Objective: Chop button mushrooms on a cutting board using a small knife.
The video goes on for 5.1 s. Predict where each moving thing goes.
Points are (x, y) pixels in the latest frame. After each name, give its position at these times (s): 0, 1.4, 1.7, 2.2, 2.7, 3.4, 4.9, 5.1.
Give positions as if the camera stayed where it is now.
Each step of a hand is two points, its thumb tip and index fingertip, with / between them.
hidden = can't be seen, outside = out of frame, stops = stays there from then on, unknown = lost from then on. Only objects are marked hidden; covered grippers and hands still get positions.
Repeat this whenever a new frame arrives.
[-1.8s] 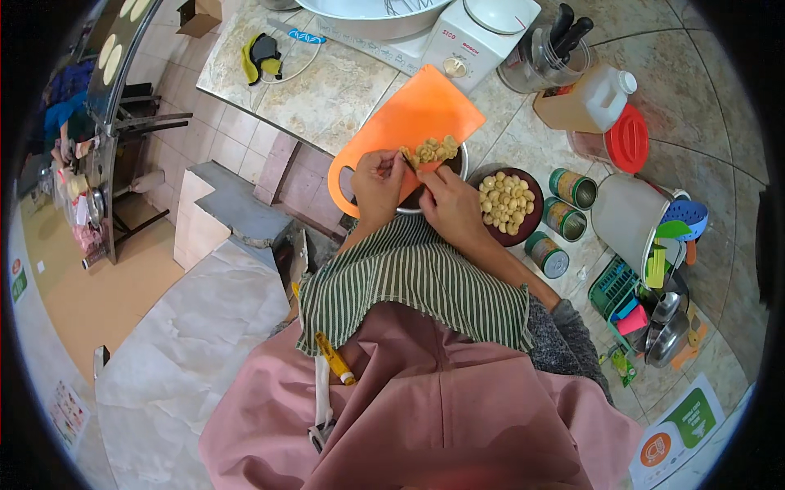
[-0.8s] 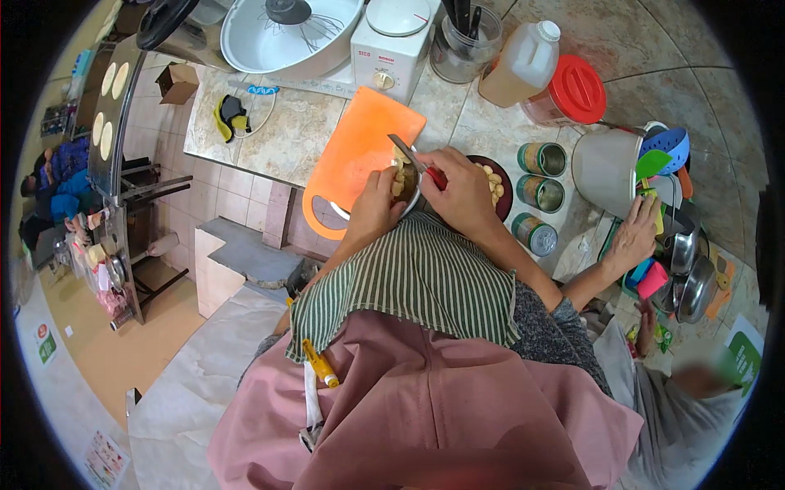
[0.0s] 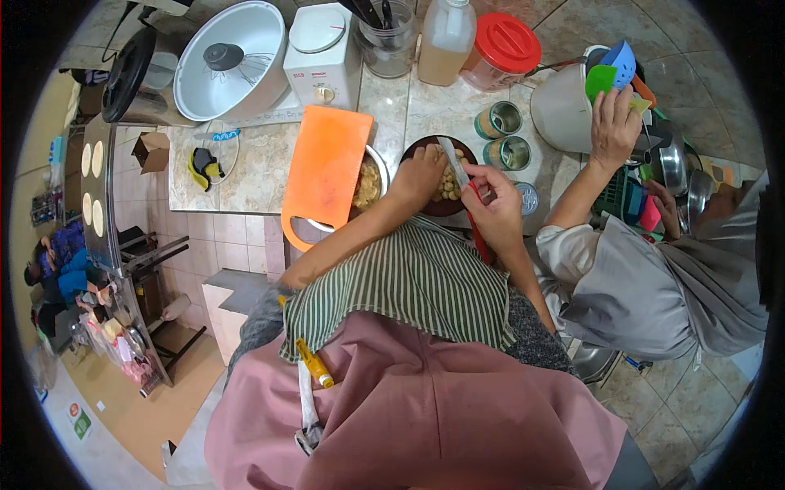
small red-handled knife: (465, 186) (452, 180) (390, 166) (456, 152) (481, 159) (478, 141) (432, 152) (429, 150)
orange cutting board: (326, 171) (326, 171) (326, 171) (379, 165) (376, 151) (402, 131) stops
maroon plate of button mushrooms: (439, 175) (298, 166) (237, 200) (296, 164) (309, 156) stops
steel bowl: (351, 186) (351, 186) (350, 191) (407, 166) (432, 149) (430, 135) (430, 128) (430, 128)
pile of mushroom slices: (367, 185) (367, 185) (367, 185) (426, 166) (440, 159) (444, 142) (440, 125) (440, 125)
left hand: (437, 178)/(444, 159) (258, 177)/(252, 169) (222, 224)/(217, 222) (273, 183)/(269, 184) (324, 160)/(304, 142) (402, 116)/(391, 93) (402, 138)/(401, 124) (399, 141)/(400, 127)
right hand: (465, 190)/(465, 168) (446, 164)/(442, 160) (380, 176)/(395, 178) (443, 157)/(452, 161) (468, 162)/(477, 170) (459, 133)/(465, 147) (434, 166)/(440, 147) (431, 161)/(436, 139)

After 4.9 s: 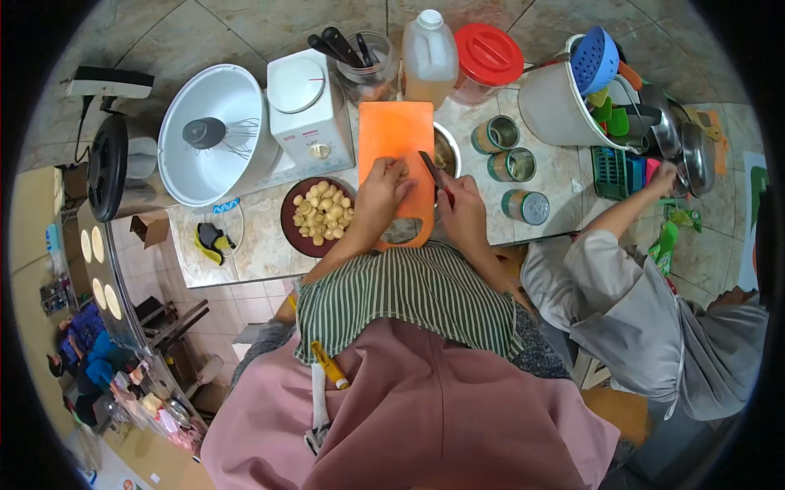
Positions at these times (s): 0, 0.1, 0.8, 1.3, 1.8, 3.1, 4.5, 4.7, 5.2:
small red-handled knife: (439, 181) (436, 180) (421, 181) (424, 181) (429, 192) (430, 196) (437, 165) (444, 172) (422, 170)
left hand: (406, 174)/(402, 160) (404, 178)/(401, 164) (402, 171)/(397, 168) (400, 172)/(395, 166) (401, 173)/(395, 170) (387, 173)/(383, 170) (415, 175)/(408, 160) (414, 167)/(407, 157) (414, 162)/(408, 161)
right hand: (444, 196)/(446, 175) (440, 192)/(440, 169) (430, 193)/(422, 178) (438, 200)/(431, 184) (441, 210)/(433, 194) (441, 209)/(434, 197) (439, 178)/(439, 165) (447, 185)/(448, 170) (433, 191)/(428, 176)

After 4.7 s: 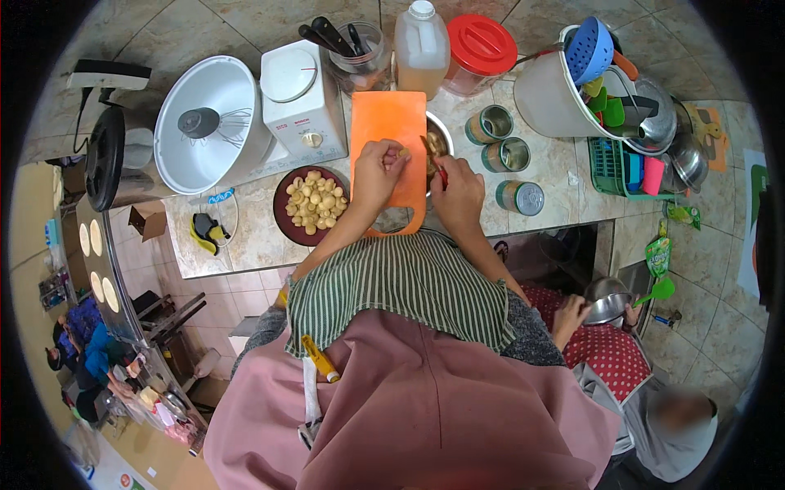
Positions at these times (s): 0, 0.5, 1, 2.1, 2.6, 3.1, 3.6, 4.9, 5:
small red-handled knife: (435, 163) (413, 161) (412, 161) (419, 171) (419, 179) (425, 167) (447, 175) (416, 158) (429, 175)
left hand: (405, 158)/(399, 148) (405, 153)/(400, 152) (405, 157)/(400, 155) (400, 159)/(399, 158) (396, 161)/(392, 158) (338, 191)/(318, 166) (339, 181)/(319, 159) (408, 157)/(404, 154) (407, 158)/(404, 155)
right hand: (439, 176)/(439, 161) (425, 181)/(420, 166) (424, 183)/(418, 168) (431, 189)/(424, 173) (429, 194)/(424, 181) (429, 179)/(427, 165) (445, 185)/(447, 169) (430, 180)/(424, 166) (439, 190)/(434, 177)

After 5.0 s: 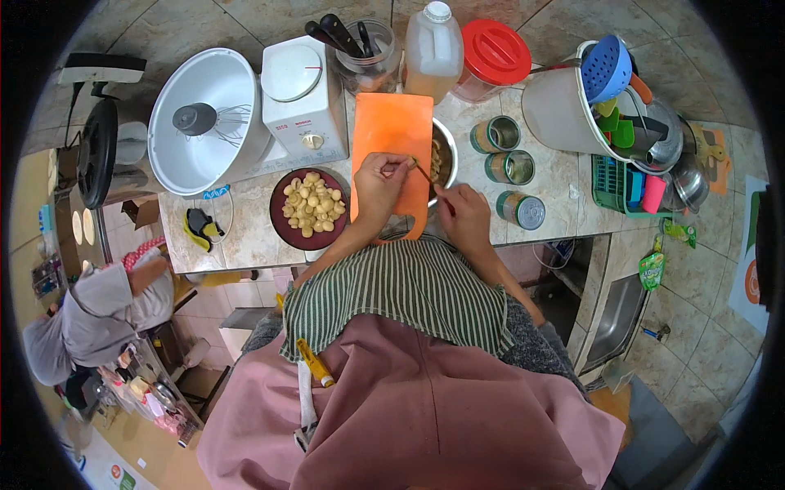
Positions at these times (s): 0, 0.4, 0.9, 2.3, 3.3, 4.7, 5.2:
small red-handled knife: (432, 183) (418, 165) (427, 175) (415, 168) (449, 186) (423, 177) (436, 194)
left hand: (410, 163)/(407, 159) (409, 163)/(406, 158) (406, 163)/(403, 160) (405, 163)/(402, 160) (326, 179)/(312, 175) (411, 164)/(406, 159) (410, 169)/(408, 162)
right hand: (441, 198)/(437, 185) (430, 187)/(426, 171) (440, 198)/(436, 182) (425, 184)/(420, 171) (445, 192)/(450, 177) (434, 197)/(431, 181) (442, 208)/(439, 194)

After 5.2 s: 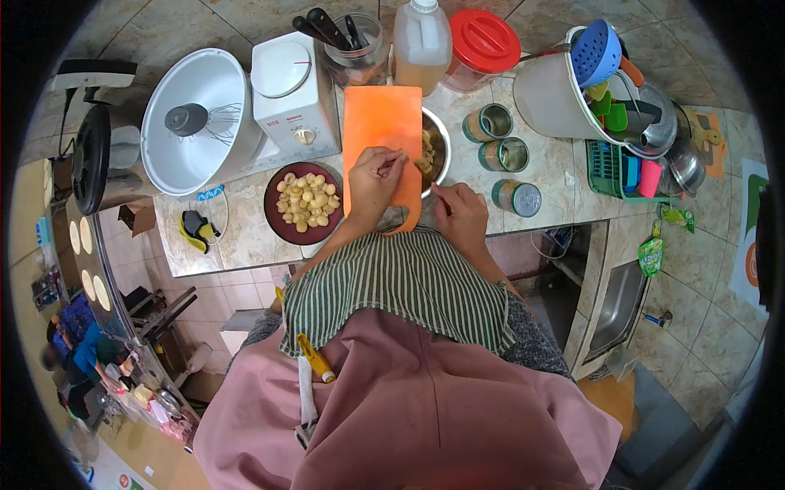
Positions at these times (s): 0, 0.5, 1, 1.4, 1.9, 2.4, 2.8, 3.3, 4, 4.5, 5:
small red-handled knife: (430, 185) (413, 164) (408, 159) (418, 172) (426, 186) (404, 159) (421, 186) (449, 177) (424, 161) (411, 160) (419, 172)
left hand: (404, 161)/(401, 154) (403, 161)/(400, 155) (402, 163)/(399, 156) (400, 163)/(397, 156) (400, 164)/(398, 157) (399, 166)/(397, 158) (351, 163)/(352, 157) (332, 186)/(322, 179) (402, 151)/(393, 143) stops
right hand: (437, 199)/(433, 185) (427, 187)/(422, 173) (421, 182)/(417, 168) (431, 191)/(425, 177) (433, 200)/(428, 185) (421, 182)/(415, 170) (428, 200)/(424, 187) (446, 181)/(446, 165) (427, 176)/(429, 160) (423, 181)/(419, 164) (429, 187)/(424, 174)

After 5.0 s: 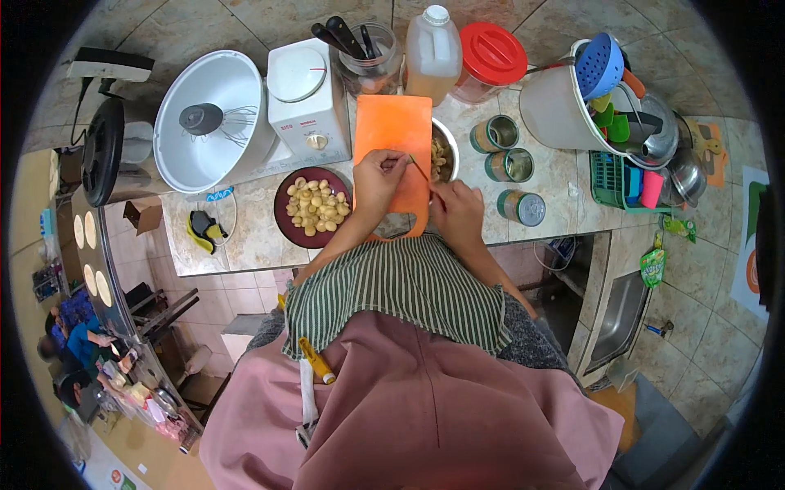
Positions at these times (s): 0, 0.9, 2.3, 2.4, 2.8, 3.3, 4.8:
small red-handled knife: (427, 180) (419, 169) (453, 183) (452, 183) (431, 174) stops
left hand: (407, 158)/(403, 157) (403, 160)/(401, 157) (343, 199)/(334, 191) (342, 199)/(334, 190) (404, 165)/(404, 154) stops
right hand: (436, 196)/(432, 183) (429, 188)/(424, 177) (450, 190)/(452, 174) (450, 193)/(453, 177) (434, 187)/(437, 170) (432, 191)/(432, 175) (440, 196)/(437, 184)

